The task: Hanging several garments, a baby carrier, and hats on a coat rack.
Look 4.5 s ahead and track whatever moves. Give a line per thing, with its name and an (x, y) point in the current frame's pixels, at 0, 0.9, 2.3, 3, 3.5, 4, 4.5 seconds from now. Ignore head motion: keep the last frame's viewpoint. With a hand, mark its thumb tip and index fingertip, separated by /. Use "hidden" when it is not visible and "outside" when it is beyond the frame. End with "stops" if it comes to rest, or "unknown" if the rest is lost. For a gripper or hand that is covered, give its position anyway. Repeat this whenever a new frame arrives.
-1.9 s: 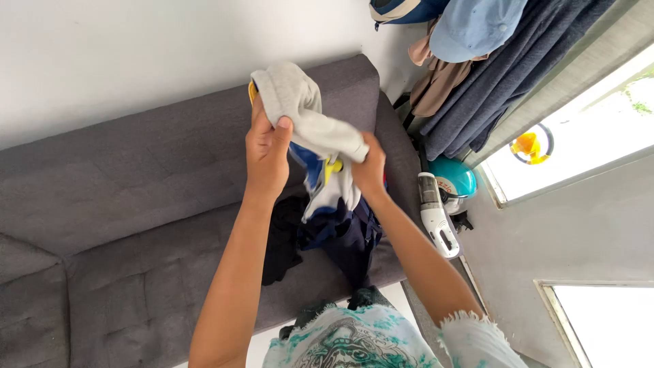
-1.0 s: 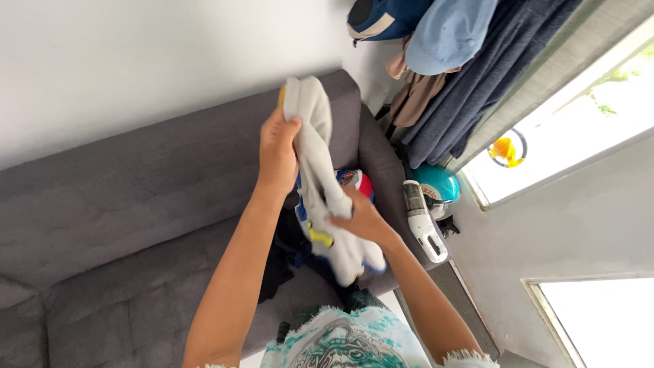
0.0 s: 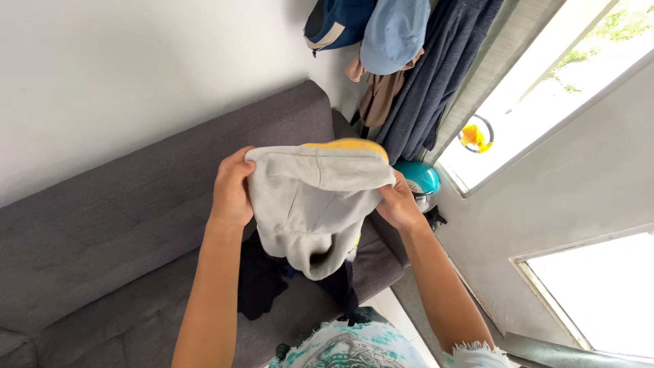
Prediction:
light gray hoodie with blue and yellow trim: (317, 202) (486, 230) outside (648, 17) outside outside outside
left hand: (252, 165)/(267, 162) (465, 224)/(455, 219) outside outside outside outside outside
right hand: (381, 181)/(365, 170) (552, 173)/(526, 157) outside outside outside outside outside

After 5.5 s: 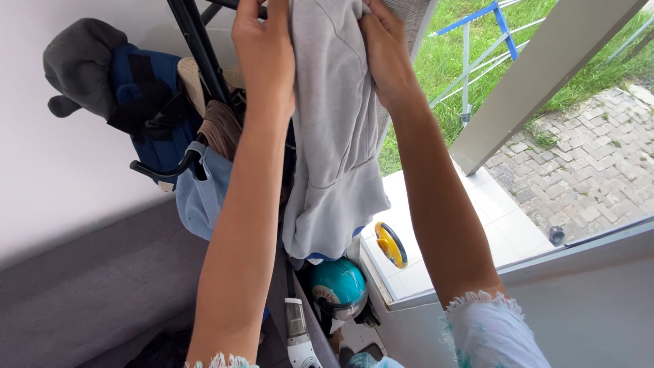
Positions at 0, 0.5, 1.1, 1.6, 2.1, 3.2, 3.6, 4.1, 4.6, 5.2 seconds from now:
light gray hoodie with blue and yellow trim: (332, 128) (352, 121) (351, 101) (339, 141) (325, 138) (334, 106) (337, 104) (349, 148) stops
left hand: outside (333, 125)/(317, 95) (333, 130)/(323, 113) (321, 124)/(315, 103) (290, 28)/(272, 3) outside (307, 67)/(289, 37) (304, 193)/(297, 171) (279, 288)/(269, 266) outside/(235, 354)
right hand: (362, 15)/(340, 1) (386, 25)/(373, 2) (338, 109)/(379, 59) (318, 87)/(351, 56) (312, 108)/(335, 67) (335, 113)/(343, 81) (336, 116)/(349, 82) (341, 156)/(365, 119) (319, 263)/(330, 234) (269, 356)/(267, 329)

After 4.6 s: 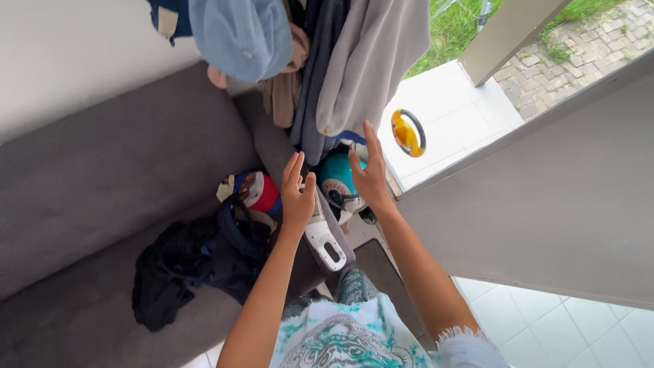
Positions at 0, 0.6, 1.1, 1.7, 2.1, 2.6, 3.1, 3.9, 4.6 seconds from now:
black garment: (169, 276) (169, 276) (169, 276) (169, 276) (169, 276) (169, 276) (172, 288) (102, 302) (112, 306)
left hand: (313, 172)/(301, 152) (279, 252)/(264, 236) (193, 308)/(177, 295) (94, 364)/(86, 351) (113, 343)/(109, 333) (148, 299)/(144, 294) (146, 297)/(148, 293) (25, 340)/(27, 335) outside/(21, 362)
right hand: (352, 151)/(366, 121) (298, 236)/(296, 214) (217, 286)/(212, 263) (130, 334)/(128, 312) (144, 311)/(141, 296) (160, 302)/(152, 294) (163, 297)/(153, 289) (143, 300)/(142, 292) (40, 305)/(28, 290)

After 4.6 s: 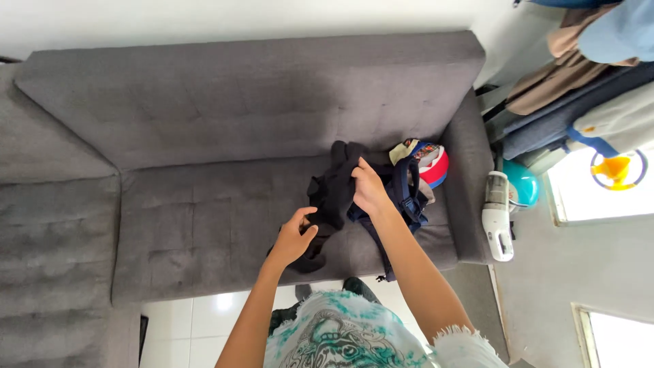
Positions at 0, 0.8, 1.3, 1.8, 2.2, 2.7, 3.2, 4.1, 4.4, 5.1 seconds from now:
black garment: (329, 204) (330, 231) (388, 255) (481, 257) (512, 272) (535, 296) (535, 258) (460, 259) (470, 277) (509, 338)
left hand: (315, 226)/(316, 211) (342, 184)/(334, 194) (394, 189)/(398, 200) (480, 175)/(465, 196) (592, 226)/(571, 243) (651, 253)/(582, 264) (623, 223)/(603, 224) (507, 199)/(537, 203) (452, 206)/(477, 210) (533, 329)/(544, 307)
right hand: (347, 171)/(343, 154) (334, 234)/(333, 213) (417, 240)/(409, 248) (554, 252)/(539, 255) (560, 235)/(554, 230) (529, 277)/(534, 261) (567, 262)/(570, 245) (511, 246)/(509, 240) (586, 263)/(574, 243) (582, 333)/(578, 321)

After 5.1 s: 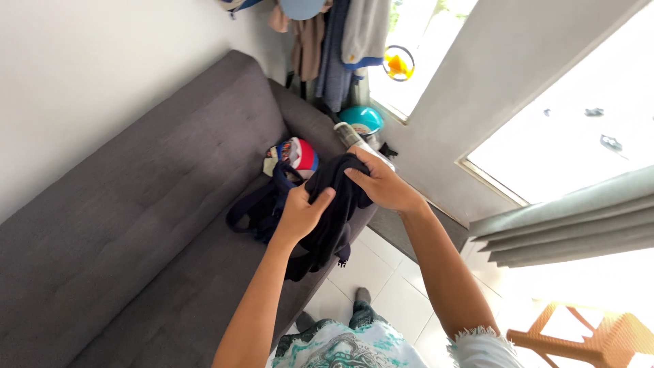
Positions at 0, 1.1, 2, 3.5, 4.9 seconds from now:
black garment: (329, 210) (565, 146) (572, 21) outside outside
left hand: (332, 193)/(331, 177) (545, 129)/(559, 107) (556, 14)/(547, 24) outside outside
right hand: (346, 173)/(344, 168) (576, 112)/(567, 108) outside outside outside

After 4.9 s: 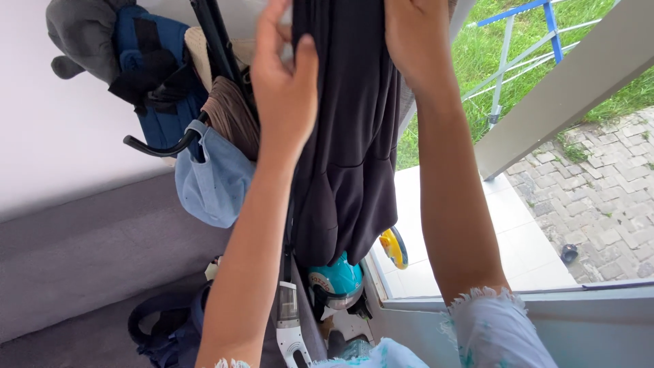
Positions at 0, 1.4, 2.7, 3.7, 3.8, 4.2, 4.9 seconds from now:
black garment: (347, 133) (363, 148) (360, 176) stops
left hand: (306, 41)/(296, 8) (334, 124)/(328, 94) (351, 200)/(337, 172) (245, 344)/(238, 310) (235, 353)/(229, 319) outside/(193, 365) outside
right hand: outside/(397, 19) (351, 96)/(400, 54) (334, 184)/(357, 149) (272, 333)/(284, 306) (264, 343)/(276, 315) outside/(241, 350) outside

